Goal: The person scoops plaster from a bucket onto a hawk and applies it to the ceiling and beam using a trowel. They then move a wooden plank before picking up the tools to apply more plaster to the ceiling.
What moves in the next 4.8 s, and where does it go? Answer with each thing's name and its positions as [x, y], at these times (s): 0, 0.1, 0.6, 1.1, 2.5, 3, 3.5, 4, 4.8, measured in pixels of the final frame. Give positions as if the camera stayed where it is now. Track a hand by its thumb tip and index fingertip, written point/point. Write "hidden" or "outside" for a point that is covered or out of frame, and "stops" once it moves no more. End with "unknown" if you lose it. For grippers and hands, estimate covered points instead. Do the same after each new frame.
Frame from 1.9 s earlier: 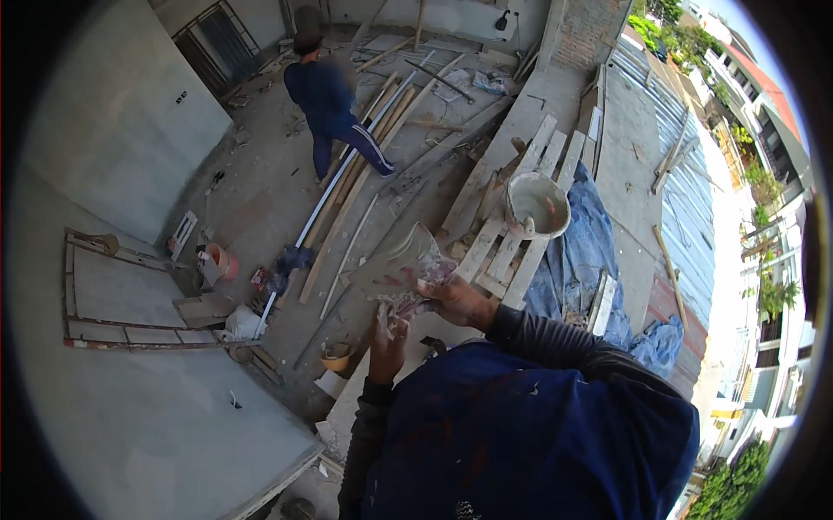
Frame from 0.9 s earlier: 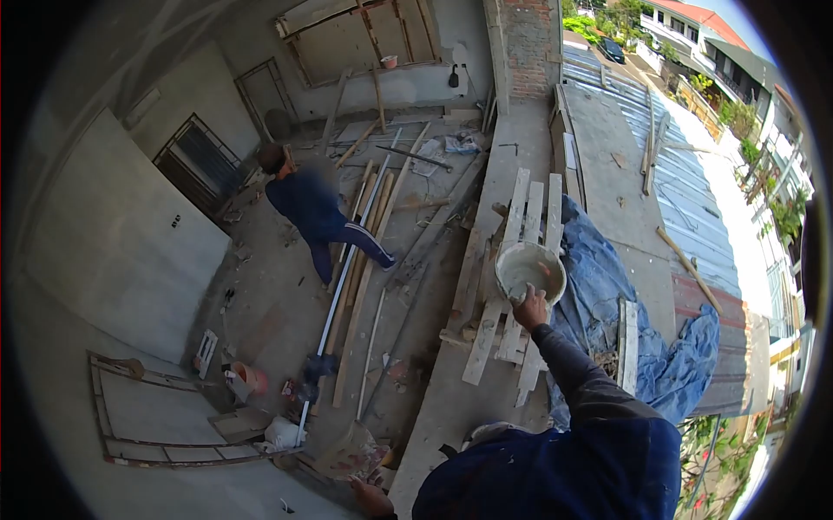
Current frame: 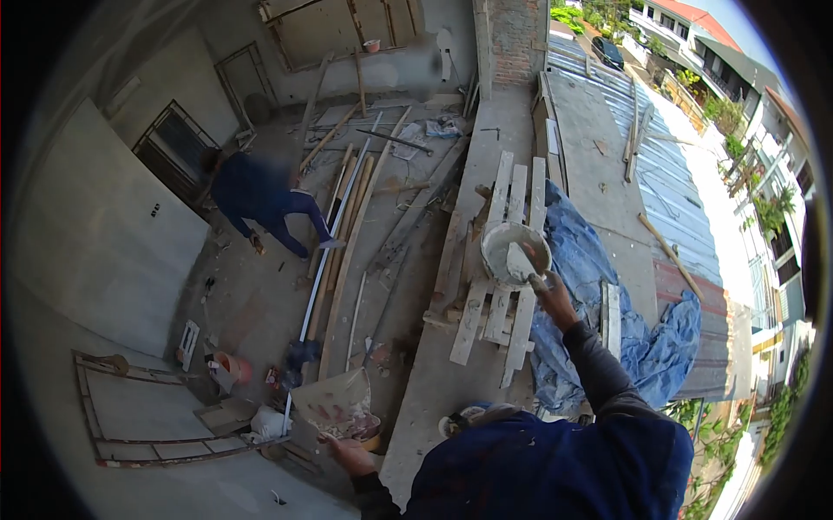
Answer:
red plastic hawk (plaster scraper): [336, 406] [338, 393] [344, 370] [312, 383] [250, 350] [269, 368] [311, 379] [319, 404] [332, 417]
wooden-handled trowel: [523, 264] [522, 261] [410, 287] [405, 317] [396, 290] [386, 278] [376, 161] hidden hidden
left hand: [321, 436]/[323, 421] [317, 423]/[320, 407] [280, 380]/[301, 357] [262, 388]/[280, 367] [202, 373]/[214, 344] [224, 375]/[229, 352] [268, 392]/[274, 385] [294, 415]/[286, 404] [318, 439]/[313, 428]
right hand: [534, 282]/[543, 273] [542, 298]/[552, 277] [451, 370]/[458, 342] [459, 349]/[454, 335] [458, 328]/[461, 310] [446, 280]/[438, 268] [496, 196]/[508, 153] unknown

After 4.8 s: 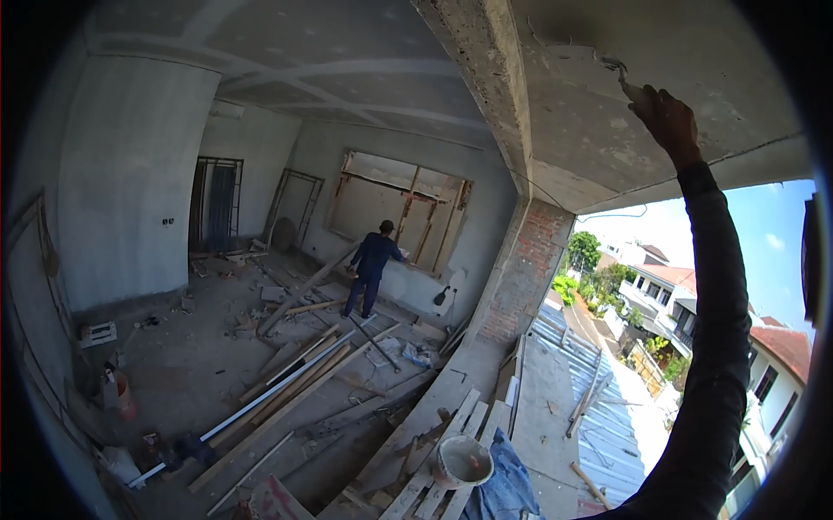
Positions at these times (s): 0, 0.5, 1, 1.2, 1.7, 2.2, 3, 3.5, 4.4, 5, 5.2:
red plastic hawk (plaster scraper): [276, 503] [273, 500] [270, 502] [269, 500] [289, 493] [303, 479] [309, 478] [278, 447] [285, 493] [280, 497] [285, 506]
wooden-handled trowel: [592, 68] [581, 65] [579, 38] [591, 76] [582, 74] [334, 458] [342, 456] [387, 477] [474, 325] [608, 51] [614, 42]
left hand: [252, 512]/[246, 503] [251, 517]/[243, 502] [252, 519]/[243, 506] [252, 516]/[243, 503] [253, 494]/[245, 477] [262, 448]/[278, 441] [261, 459]/[281, 451] [224, 439]/[243, 432] [246, 489]/[241, 480] [251, 507]/[241, 488] [252, 515]/[243, 495]
right hand: [634, 104]/[648, 87] [627, 102]/[639, 84] [625, 92]/[639, 77] [636, 108]/[646, 90] [620, 148]/[627, 138] [421, 464]/[413, 470] [385, 488]/[387, 476] [433, 474]/[432, 464] [512, 375]/[529, 355] [656, 88]/[669, 77] [680, 96]/[690, 85]

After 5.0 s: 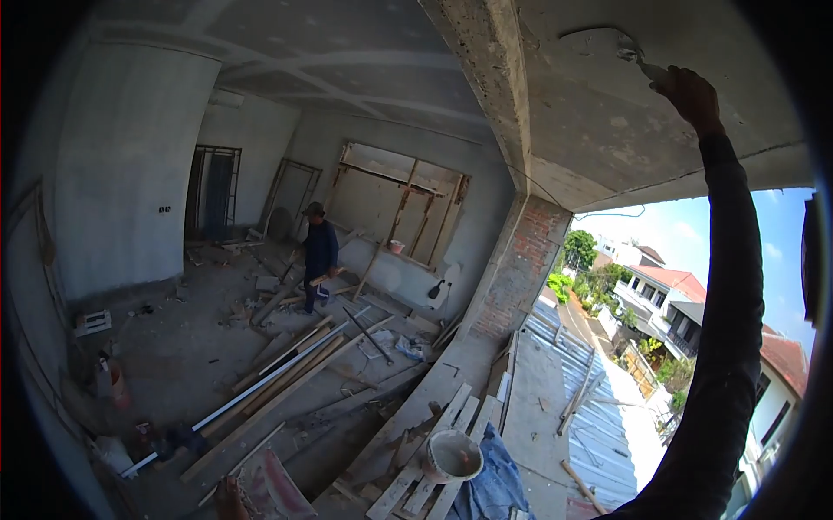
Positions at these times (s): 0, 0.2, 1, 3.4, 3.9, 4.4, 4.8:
red plastic hawk (plaster scraper): [268, 487] [273, 497] outside hidden hidden hidden [234, 502]
wooden-handled trowel: [609, 47] [618, 37] [456, 455] [456, 470] stops
left hand: [239, 497]/[229, 477] [240, 505]/[231, 485] [192, 512]/[189, 510] unknown
right hand: [657, 87]/[672, 76] [681, 96]/[692, 86] [474, 470]/[479, 483] unknown

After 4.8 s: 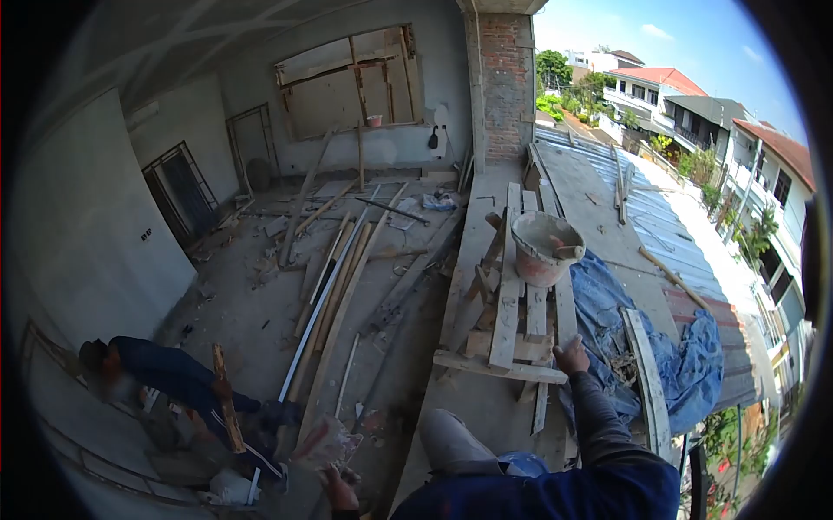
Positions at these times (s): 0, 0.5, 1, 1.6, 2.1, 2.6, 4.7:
red plastic hawk (plaster scraper): [325, 445] [373, 329] [378, 288] [349, 272] [342, 263] [372, 229] [545, 194]
left hand: [327, 463]/[333, 460] [369, 347]/[377, 352] [375, 300]/[381, 305] [345, 284]/[351, 288] [341, 270]/[345, 276] [368, 239]/[374, 244] [530, 197]/[531, 204]
right hand: [556, 348]/[581, 336] [555, 346]/[580, 334] [561, 330]/[579, 328] [556, 314]/[577, 315] [561, 310]/[563, 312] [572, 308]/[572, 320] [504, 290]/[505, 294]

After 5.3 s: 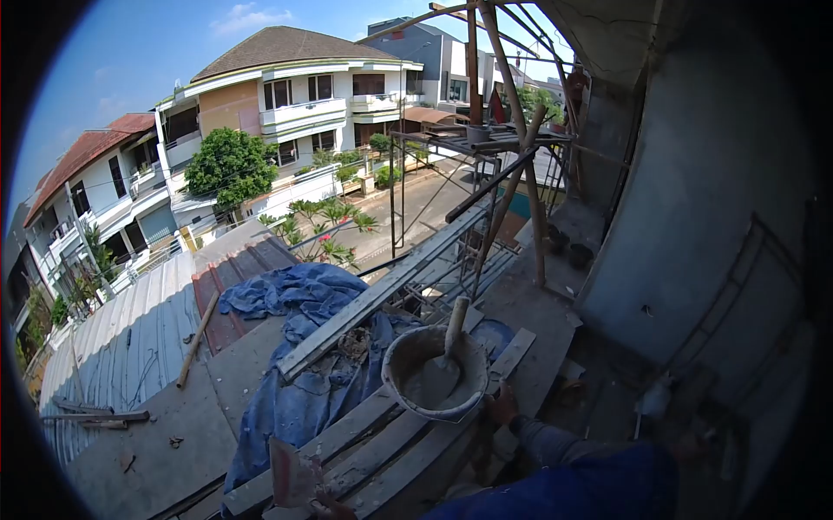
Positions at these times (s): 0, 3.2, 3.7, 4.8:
red plastic hawk (plaster scraper): [294, 474] [216, 483] [203, 500] [243, 434]
left hand: [321, 491]/[328, 495] [231, 515]/[234, 509] outside [248, 455]/[249, 451]
right hand: [485, 396]/[503, 380] [377, 493]/[380, 497] [374, 495]/[384, 502] [376, 498]/[391, 500]

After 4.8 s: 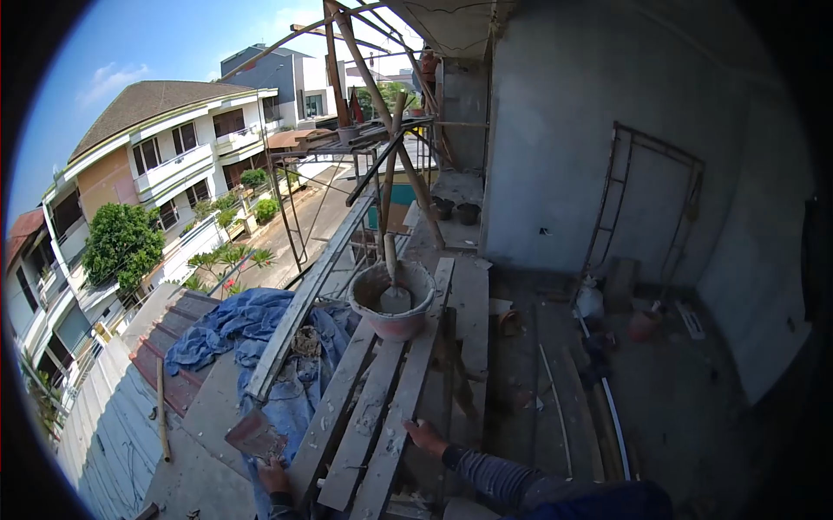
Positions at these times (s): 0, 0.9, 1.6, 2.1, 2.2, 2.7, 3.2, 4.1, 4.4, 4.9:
red plastic hawk (plaster scraper): [256, 437] [292, 437] [281, 470] [285, 468] [284, 467] [274, 489] [265, 486] outside outside hidden
wooden plank bench: [377, 383] [377, 383] [377, 383] [377, 383] [377, 383] [381, 444] [367, 445] [365, 515] stops
left hand: [270, 455]/[269, 453] [297, 458]/[292, 453] [289, 495]/[280, 487] [290, 491]/[284, 484] [291, 490]/[285, 484] [282, 517]/[276, 510] [269, 512]/[264, 506] outside outside outside/[372, 515]
right hand: [402, 422]/[413, 426] [366, 502]/[369, 506] outside outside outside outside outside outside outside unknown

